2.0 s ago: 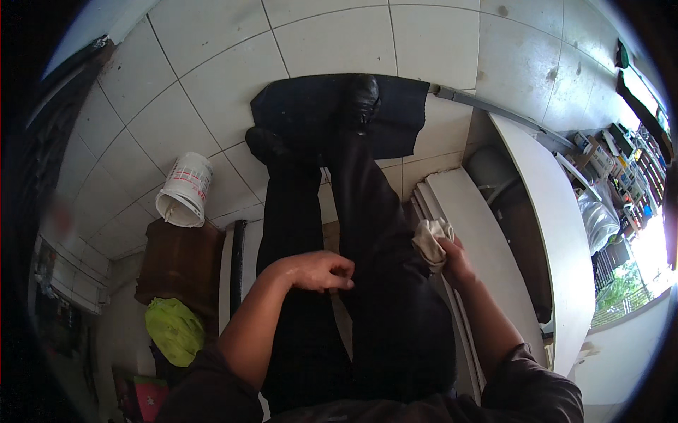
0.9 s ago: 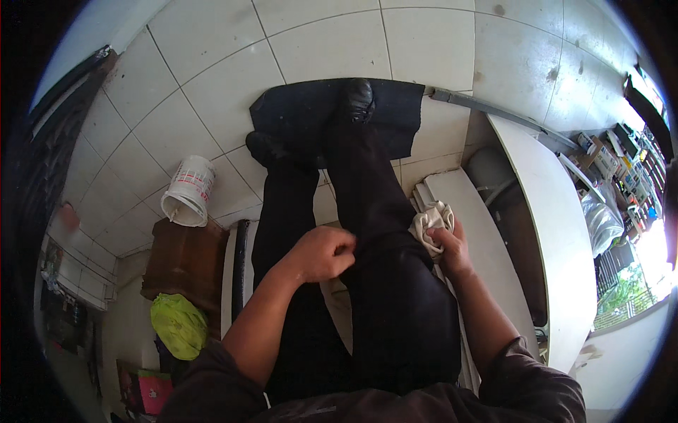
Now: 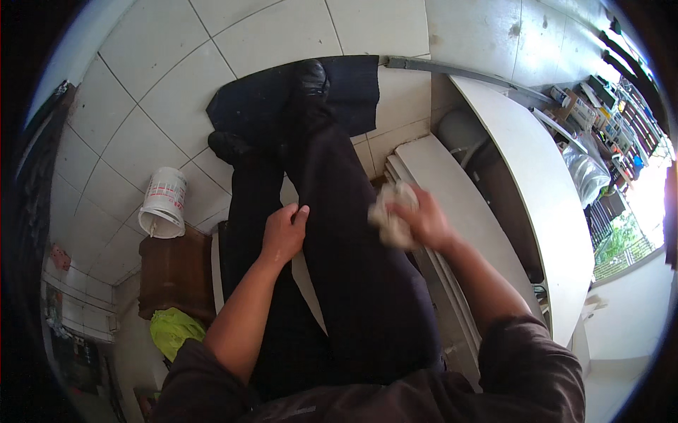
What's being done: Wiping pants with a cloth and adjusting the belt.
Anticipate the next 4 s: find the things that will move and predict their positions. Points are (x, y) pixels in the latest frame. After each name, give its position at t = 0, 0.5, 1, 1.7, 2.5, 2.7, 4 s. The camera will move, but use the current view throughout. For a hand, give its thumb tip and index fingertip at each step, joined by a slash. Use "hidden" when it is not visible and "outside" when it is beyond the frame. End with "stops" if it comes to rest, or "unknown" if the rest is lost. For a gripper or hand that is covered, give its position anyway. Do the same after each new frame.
beige cloth: (391, 211) (388, 222) (378, 210) (368, 200) (381, 194) (404, 222) (417, 273)
left hand: (308, 207)/(299, 221) (320, 198)/(313, 210) (327, 193)/(324, 200) (339, 185)/(337, 190) (362, 176)/(360, 180) (359, 178)/(357, 181) (206, 237)/(201, 240)
right hand: (394, 196)/(394, 201) (390, 213)/(402, 211) (378, 205)/(391, 201) (370, 194)/(384, 188) (380, 188)/(393, 175) (398, 214)/(417, 205) (430, 263)/(436, 252)

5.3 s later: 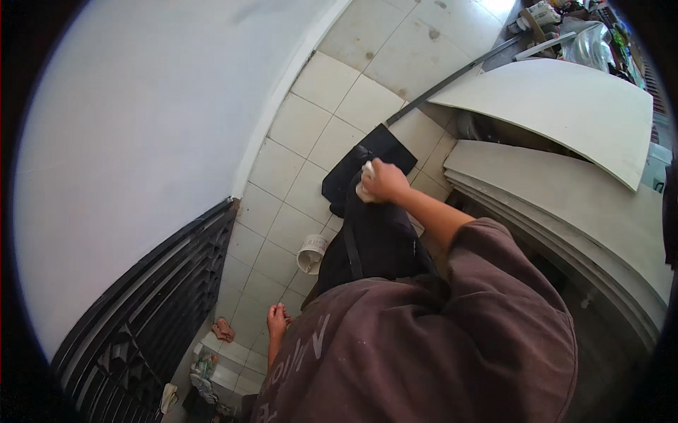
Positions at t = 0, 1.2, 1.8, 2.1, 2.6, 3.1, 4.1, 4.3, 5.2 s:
beige cloth: (366, 183) (428, 157) (442, 141) (378, 123) (327, 168) (337, 208) (323, 186) (306, 171) (308, 222)
left hand: (280, 303)/(283, 307) (278, 254)/(281, 257) (313, 248)/(322, 222) (370, 264)/(376, 241) (373, 280)/(378, 259) (377, 278)/(378, 256) (377, 264)/(381, 243) (387, 263)/(390, 247) (356, 308)/(363, 284)
right hand: (364, 175)/(375, 170) (428, 175)/(427, 158) (426, 125)/(441, 114) (394, 129)/(389, 94) (353, 167)/(363, 162) (392, 208)/(389, 213) (349, 197)/(334, 196) (348, 205)/(323, 191) (323, 224)/(322, 209)

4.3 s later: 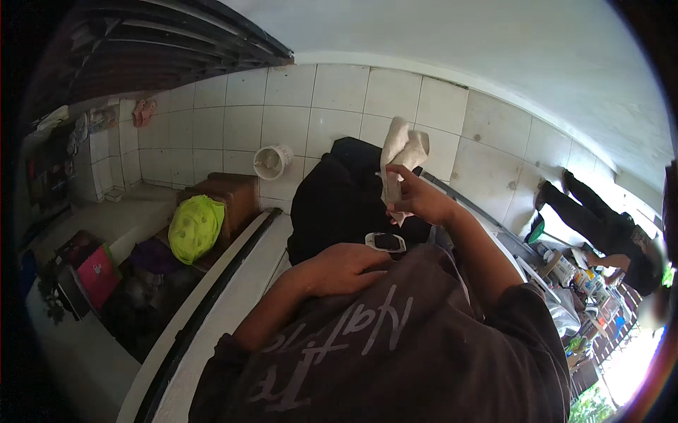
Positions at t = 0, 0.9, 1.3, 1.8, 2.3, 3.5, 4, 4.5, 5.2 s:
beige cloth: (402, 154) (342, 165) (363, 142) (333, 181) (322, 188) (363, 176) (370, 180) (351, 172) (383, 189)
left hand: (383, 276)/(387, 266) (332, 276)/(346, 264) (315, 273)/(327, 263) (311, 277)/(328, 264) (327, 286)/(342, 268) (300, 270)/(320, 257) (279, 260)/(295, 251) (270, 258)/(285, 251) (297, 208)/(283, 214)
right hand: (391, 207)/(385, 174) (350, 183)/(361, 174) (335, 199)/(350, 190) (320, 219)/(320, 213) (320, 216)/(325, 210) (371, 204)/(377, 200) (353, 203)/(361, 201) (356, 190)/(356, 189) (351, 217)/(360, 215)

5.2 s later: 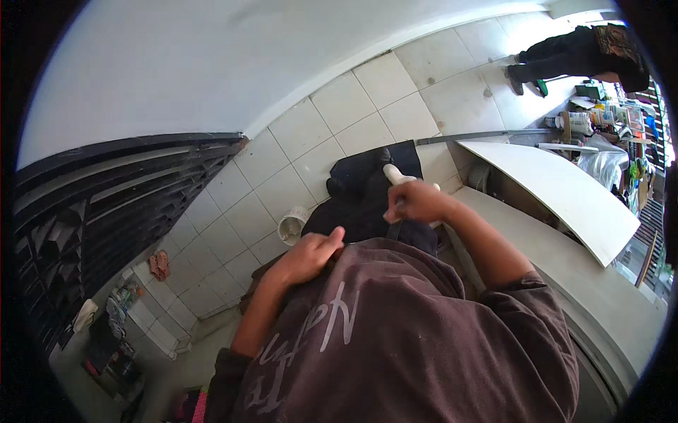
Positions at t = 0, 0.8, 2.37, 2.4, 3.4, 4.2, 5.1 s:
beige cloth: (396, 177) (423, 156) (462, 151) (462, 152) (446, 143) (414, 160) (401, 183)
left hand: (344, 242)/(337, 256) (406, 141)/(404, 147) (439, 145)/(434, 152) (439, 146)/(434, 153) (435, 146)/(430, 155) (414, 137)/(414, 147) (367, 155)/(374, 168)
right hand: (390, 217)/(396, 211) (425, 157)/(423, 158) (453, 138)/(449, 139) (455, 137)/(453, 136) (444, 162)/(433, 162) (431, 156)/(427, 164) (414, 180)/(410, 185)

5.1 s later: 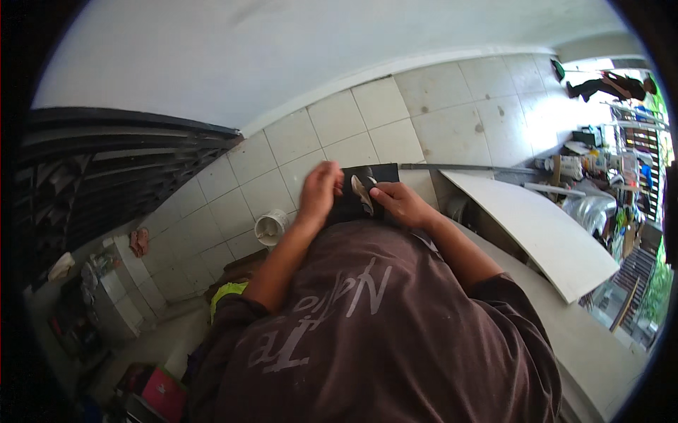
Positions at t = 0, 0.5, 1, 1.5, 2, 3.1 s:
beige cloth: (361, 194) (391, 188) (248, 223) (150, 369) (144, 365) (169, 354)
left hand: (333, 164)/(339, 177) (285, 168)/(278, 166) (267, 154)/(264, 144) (260, 162)/(256, 159) (274, 167)/(267, 159) (282, 202)/(274, 201)
right hand: (372, 192)/(370, 197) (414, 178)/(421, 177) (265, 221)/(278, 153) (205, 403)/(188, 416) (196, 390)/(181, 419) (232, 401)/(220, 418)

